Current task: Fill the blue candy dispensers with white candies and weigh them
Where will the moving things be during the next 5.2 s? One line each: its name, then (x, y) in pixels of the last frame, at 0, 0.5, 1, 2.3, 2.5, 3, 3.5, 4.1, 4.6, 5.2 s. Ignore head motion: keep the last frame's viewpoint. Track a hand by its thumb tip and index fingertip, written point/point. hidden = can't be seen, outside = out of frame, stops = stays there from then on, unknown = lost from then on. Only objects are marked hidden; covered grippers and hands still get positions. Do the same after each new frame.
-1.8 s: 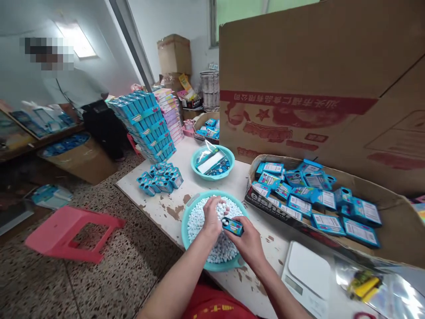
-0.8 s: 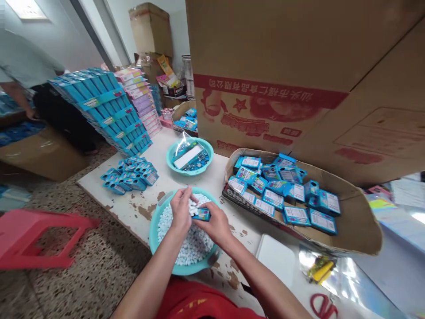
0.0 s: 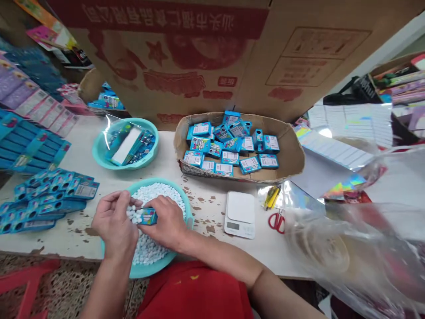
blue candy dispenser: (147, 216) (161, 212) (172, 213) (162, 217) (162, 218) (161, 215) (160, 213) (156, 215) (191, 211) (250, 206)
left hand: (133, 189)/(127, 191) (123, 189)/(131, 191) (117, 197)/(127, 199) (114, 200)/(119, 206) (113, 199)/(118, 204) (110, 194)/(118, 202) (108, 191)/(126, 205) (95, 197)/(117, 213) (122, 197)/(133, 207) (164, 209)/(157, 198)
right hand: (140, 221)/(145, 206) (147, 218)/(149, 209) (148, 224)/(155, 208) (147, 227)/(146, 215) (147, 225)/(146, 214) (146, 222)/(145, 211) (144, 222)/(142, 211) (141, 224)/(142, 211) (182, 222)/(188, 205) (254, 189)/(261, 179)

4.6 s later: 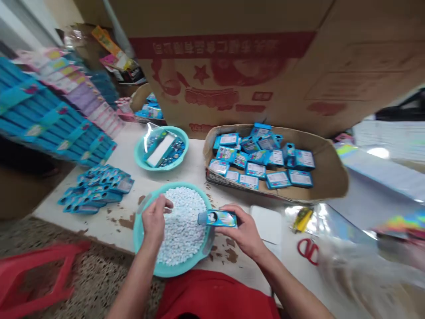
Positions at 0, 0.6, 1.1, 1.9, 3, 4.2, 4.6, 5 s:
blue candy dispenser: (219, 219) (279, 226) stops
blue candy dispenser: (278, 180) (278, 180) (279, 177) (285, 179) (234, 224) (188, 218) (186, 217) (189, 214)
left hand: (164, 195)/(170, 205) (191, 212)/(186, 201) (187, 208)/(186, 203) (170, 199)/(173, 200) (168, 206)/(173, 205) (162, 193)/(166, 200) (159, 193)/(164, 198) (162, 191)/(167, 195)
right hand: (216, 228)/(220, 212) (289, 206)/(297, 196) (270, 178)/(287, 170) (280, 184)/(285, 175) (231, 227)/(233, 215) (181, 225)/(186, 213) (180, 225)/(184, 211) (181, 221)/(184, 208)

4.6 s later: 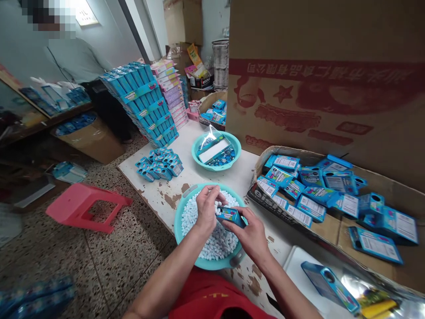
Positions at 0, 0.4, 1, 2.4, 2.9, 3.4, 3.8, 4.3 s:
blue candy dispenser: (230, 216) (234, 214) (256, 221) (229, 219) (231, 216) stops
left hand: (218, 185)/(219, 191) (222, 184)/(222, 189) (226, 201)/(225, 196) (218, 189)/(216, 193) (219, 185)/(217, 189) (222, 181)/(220, 187) (222, 182)/(222, 187) (232, 188)/(227, 188)
right hand: (224, 220)/(230, 210) (227, 218)/(231, 208) (255, 226)/(259, 217) (226, 223)/(229, 214) (226, 220)/(230, 211) (229, 217)/(234, 208) (229, 218)/(233, 209) (224, 221)/(230, 211)

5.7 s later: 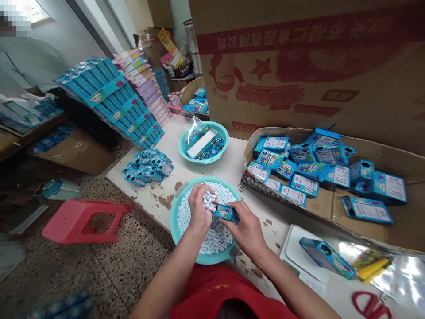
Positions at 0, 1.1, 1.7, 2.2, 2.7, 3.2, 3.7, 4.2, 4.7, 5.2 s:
blue candy dispenser: (225, 213) (237, 230) outside outside outside outside outside outside outside outside
left hand: (206, 183)/(205, 191) (203, 186)/(202, 187) (263, 232)/(255, 228) (332, 247)/(335, 249) (325, 242)/(334, 242) (339, 248)/(350, 248) (317, 276)/(298, 274) (320, 251)/(328, 255) (323, 233)/(325, 232) (288, 241)/(285, 238)
right hand: (222, 217)/(225, 208) (233, 239)/(244, 227) outside outside outside outside outside outside outside outside

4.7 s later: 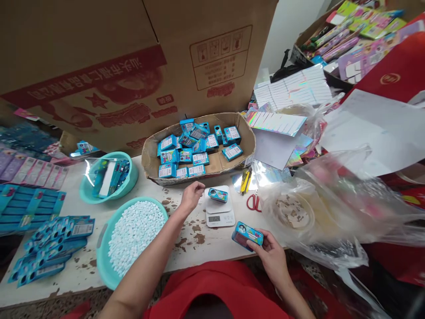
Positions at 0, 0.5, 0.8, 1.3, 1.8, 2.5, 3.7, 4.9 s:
blue candy dispenser: (218, 195) (218, 195) (218, 195) (213, 196) (175, 227) (165, 227) (219, 200) (219, 200)
blue candy dispenser: (248, 237) (248, 238) (249, 242) (216, 241) stops
left hand: (202, 190)/(204, 189) (190, 211)/(191, 210) (199, 202)/(202, 198) (209, 202)/(209, 193) (136, 220)/(155, 215) (139, 221)/(144, 222) (152, 218)/(151, 212) (211, 199)/(212, 197)
right hand: (249, 240)/(254, 232) (245, 243)/(252, 235) (247, 250)/(253, 240) (213, 248)/(216, 237) (168, 237)/(174, 222) (155, 239)/(160, 225) (229, 216)/(235, 209) (239, 233)/(244, 231)

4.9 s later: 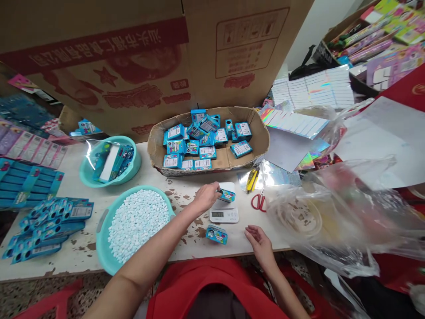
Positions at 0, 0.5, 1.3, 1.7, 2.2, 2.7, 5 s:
blue candy dispenser: (226, 196) (226, 196) (226, 195) (217, 193) (82, 234) stops
blue candy dispenser: (216, 235) (216, 235) (216, 235) (224, 238) (218, 235) (212, 230) (224, 197)
left hand: (219, 194)/(220, 192) (220, 189)/(220, 189) (217, 189)/(219, 190) (210, 198)/(209, 197) (76, 235)/(78, 238) (112, 221)/(117, 216) unknown
right hand: (245, 231)/(248, 228) (245, 230)/(248, 227) (239, 231)/(241, 228) (224, 250)/(225, 229) (210, 241)/(217, 231) (203, 236)/(211, 228) (227, 209)/(239, 199)

